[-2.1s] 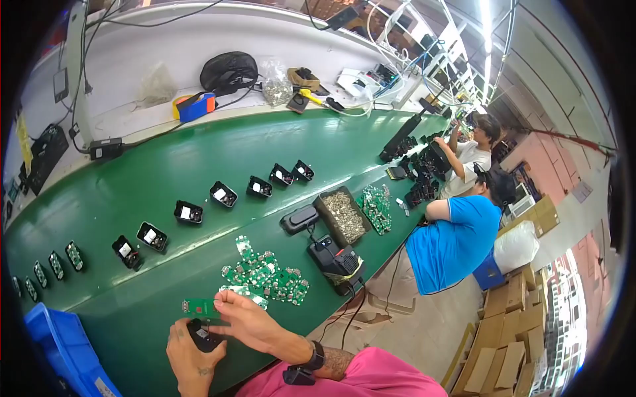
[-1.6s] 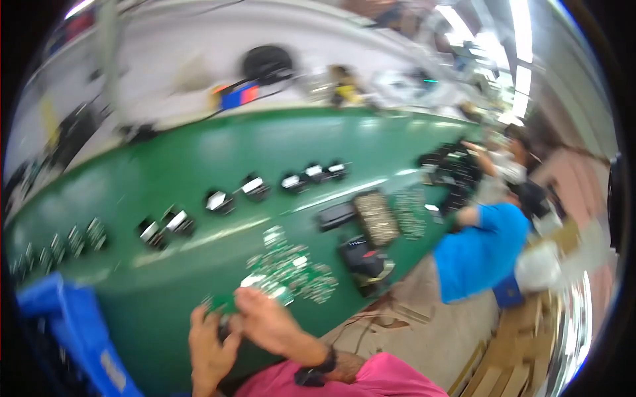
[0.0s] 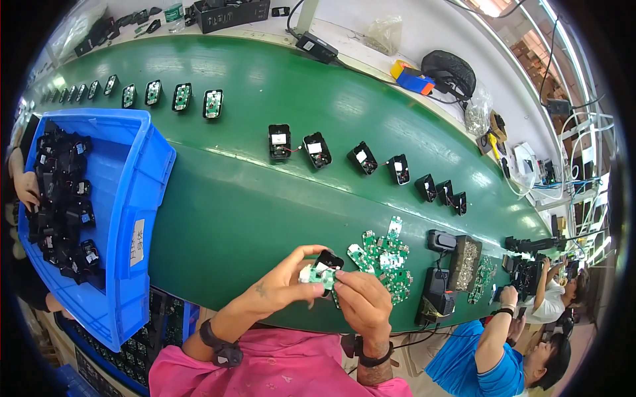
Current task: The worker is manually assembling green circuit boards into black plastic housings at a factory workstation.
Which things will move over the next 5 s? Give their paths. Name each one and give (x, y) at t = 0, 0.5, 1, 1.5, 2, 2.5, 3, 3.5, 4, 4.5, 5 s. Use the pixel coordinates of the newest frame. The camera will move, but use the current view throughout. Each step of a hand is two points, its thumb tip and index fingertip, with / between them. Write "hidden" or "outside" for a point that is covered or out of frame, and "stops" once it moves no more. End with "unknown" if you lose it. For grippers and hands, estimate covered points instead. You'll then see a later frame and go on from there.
black plastic housing: (328, 264) (319, 270) (317, 266) (324, 270) (329, 279) (335, 285) (330, 268) (318, 268) (314, 259) (315, 258) (321, 262)
green circuit board: (318, 277) (329, 274) (316, 272) (321, 280) (325, 287) (332, 293) (331, 278) (319, 281) (321, 282) (329, 274) (316, 285)
left hand: (321, 283)/(326, 251) (316, 280)/(319, 243) (307, 282)/(314, 247) (311, 288)/(312, 247) (307, 295)/(323, 251) (314, 301)/(338, 262) (314, 285)/(327, 247) (313, 289)/(318, 251) (314, 283)/(312, 252) (314, 276)/(309, 245) (315, 276)/(322, 253)
right hand: (341, 287)/(341, 283) (336, 280)/(349, 262) (324, 279)/(334, 277) (326, 283)/(319, 277) (326, 301)/(329, 300) (332, 306)/(335, 304) (335, 286)/(340, 287) (326, 283)/(324, 281) (342, 278)/(336, 283) (334, 276)/(335, 273) (326, 284)/(327, 290)

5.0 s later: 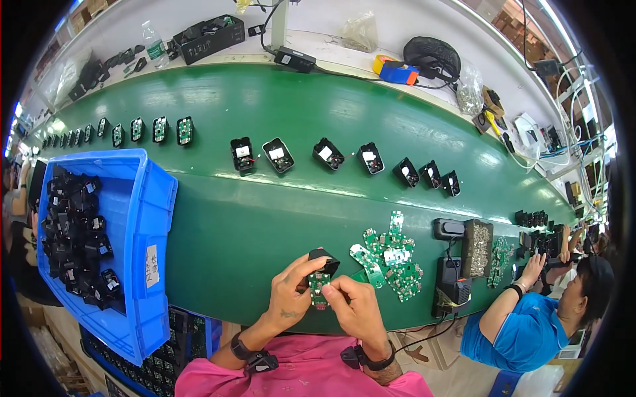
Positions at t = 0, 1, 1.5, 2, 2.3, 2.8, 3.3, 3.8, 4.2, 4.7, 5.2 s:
black plastic housing: (322, 266) (315, 263) (315, 261) (313, 260) (309, 258) (320, 269) (319, 266) (318, 267) (313, 262) (224, 197) (216, 162)
green circuit board: (319, 289) (315, 266) (315, 261) (325, 272) (323, 269) (315, 284) (318, 271) (318, 267) (313, 261) (225, 193) (214, 161)
black plastic housing: (242, 155) (242, 155) (242, 155) (242, 155) (242, 155) (242, 155) (242, 155) (242, 155) (242, 155) (242, 155) (240, 136)
black plastic housing: (278, 156) (278, 156) (278, 156) (278, 156) (278, 156) (278, 156) (278, 156) (278, 156) (278, 156) (241, 151) (254, 153)
left hand: (319, 281)/(320, 257) (308, 276)/(301, 253) (309, 269)/(306, 244) (306, 276)/(306, 252) (305, 275)/(305, 246) (306, 275)/(312, 249) (306, 275)/(311, 248) (310, 270)/(313, 248) (304, 263)/(307, 239) (215, 198)/(233, 201) (213, 164)/(212, 151)
right hand: (328, 287)/(330, 293) (323, 268)/(329, 276) (324, 269)/(328, 255) (316, 273)/(322, 259) (322, 281)/(323, 280) (320, 287)/(321, 290) (321, 277)/(328, 285) (323, 273)/(327, 247) (318, 259)/(317, 237) (253, 181)/(249, 140) (254, 161)/(264, 124)

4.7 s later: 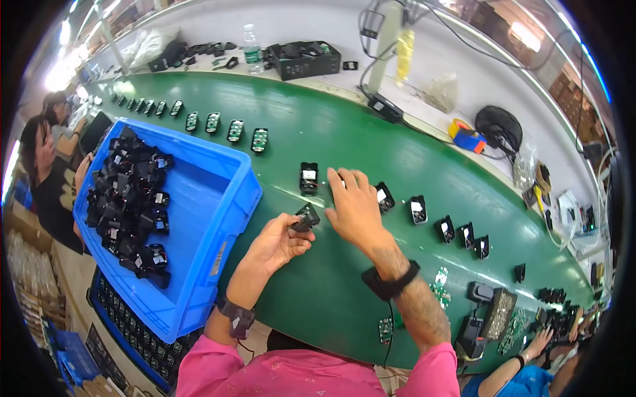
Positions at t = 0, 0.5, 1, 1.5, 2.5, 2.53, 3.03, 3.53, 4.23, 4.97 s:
black plastic housing: (305, 217) (298, 181) (309, 155) stops
green circuit board: (307, 214) (296, 180) (310, 154) stops
black plastic housing: (309, 178) (336, 173) (344, 179) (344, 175) (351, 245) (349, 246) (294, 247) stops
black plastic housing: (339, 185) (347, 189) (354, 194) (361, 197) (372, 269) (371, 271) (318, 257) (383, 302) (387, 302) (394, 302)
green circuit board: (386, 330) (386, 330) (386, 330) (386, 330) (386, 335) (386, 335) (379, 323) (386, 319) (379, 318) (366, 313)
left hand: (292, 215)/(307, 223) (293, 183)/(294, 171) (307, 158)/(298, 138) (364, 217)/(353, 182) (347, 292)/(352, 255) (346, 293)/(351, 257) (297, 273)/(293, 237) (359, 328)/(365, 287) (367, 324)/(372, 317) (369, 322)/(374, 291)
right hand: (329, 210)/(335, 173) (329, 191)/(347, 161) (336, 197)/(355, 163) (384, 201)/(388, 193) (384, 343)/(395, 335) (383, 343)/(394, 334) (381, 329)/(385, 322) (388, 321)/(391, 308) (392, 313)/(391, 315) (377, 315)/(381, 318)

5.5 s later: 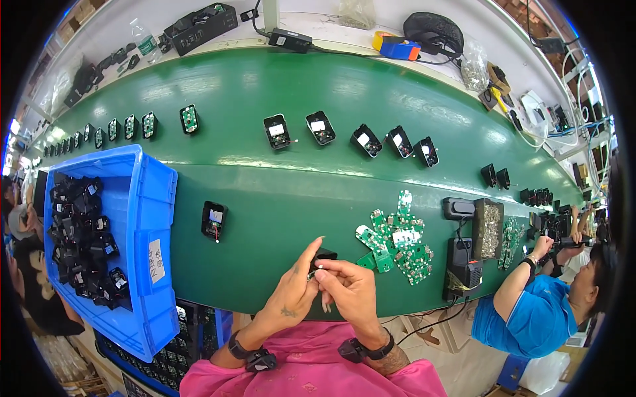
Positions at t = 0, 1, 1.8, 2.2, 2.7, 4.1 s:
black plastic housing: (323, 262) (331, 260) (337, 260) (333, 255) (320, 247) (313, 187)
green circuit board: (316, 273) (334, 276) (339, 275) (341, 261) (320, 254) (312, 191)
left hand: (314, 276)/(312, 240) (316, 289)/(330, 244) (321, 289)/(332, 244) (322, 284)/(333, 243) (320, 272)/(316, 228) (305, 219)/(303, 194)
right hand: (322, 272)/(316, 266) (337, 292)/(337, 289) (339, 292)/(340, 287) (336, 282)/(336, 279) (327, 259)/(332, 261) (323, 215)/(325, 208)

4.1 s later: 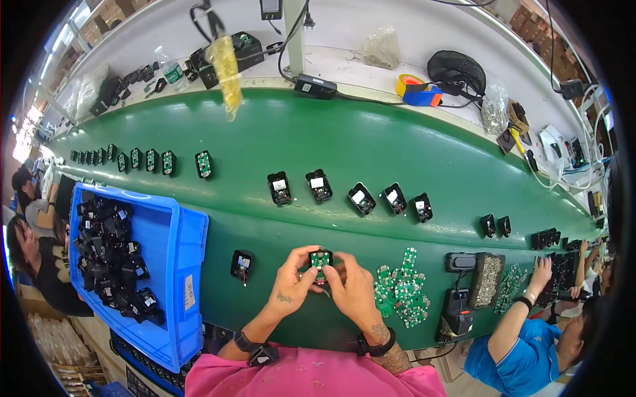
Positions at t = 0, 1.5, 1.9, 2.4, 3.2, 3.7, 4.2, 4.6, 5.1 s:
black plastic housing: (320, 266) (220, 172) stops
green circuit board: (320, 265) (219, 171) stops
black plastic housing: (279, 189) (282, 186) (322, 283) (335, 284) (332, 266) (340, 276) (323, 271) (326, 270) (314, 272)
green circuit board: hidden hidden (370, 275) (359, 281) (334, 278) (334, 284) (320, 282) (327, 283) (317, 278)
left hand: (316, 270)/(316, 248) (289, 202)/(270, 167) (336, 292)/(325, 264) (345, 294)/(329, 259) (326, 281)/(326, 248) (334, 288)/(337, 258) (317, 287)/(324, 249) (319, 290)/(331, 255) (317, 283)/(319, 253)
right hand: (331, 268)/(334, 261) (376, 292)/(384, 278) (383, 271)/(363, 265) (361, 288)/(355, 272) (351, 286)/(351, 276) (337, 288)/(331, 284) (332, 289)/(333, 288) (334, 290)/(336, 292) (329, 282)/(332, 287)

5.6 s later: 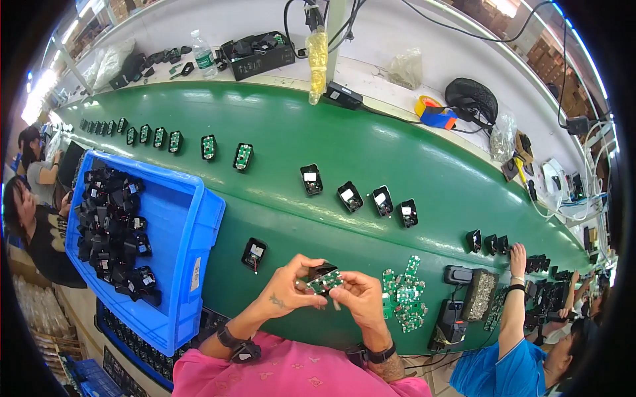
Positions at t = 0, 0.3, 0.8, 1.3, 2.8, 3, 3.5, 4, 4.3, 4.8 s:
black plastic housing: (320, 274) (332, 277) (337, 267) (329, 271) (272, 160) stops
green circuit board: (325, 282) (330, 297) (337, 278) (329, 271) (272, 159) stops
black plastic housing: (311, 180) (311, 180) (311, 180) (311, 180) (294, 174) (307, 193) (352, 302) (353, 292) (361, 272) (360, 276)
green circuit board: (387, 308) (387, 308) (387, 308) (387, 308) (387, 308) (382, 305) (388, 279) (373, 285) (371, 281) (369, 288)
left hand: (324, 299)/(321, 263) (329, 297)/(333, 265) (324, 275)/(329, 249) (319, 273)/(323, 252) (298, 190)/(285, 157) (310, 205)/(297, 176) (347, 306)/(345, 305) (347, 299)/(346, 275) (349, 293)/(352, 260) (345, 289)/(351, 258)
right hand: (335, 283)/(333, 284) (339, 285)/(340, 298) (336, 285)/(337, 294) (330, 280)/(336, 285) (377, 307)/(393, 295) (382, 306)/(396, 290) (364, 293)/(368, 278) (359, 299)/(359, 287) (360, 298)/(354, 283) (352, 286)/(347, 281)

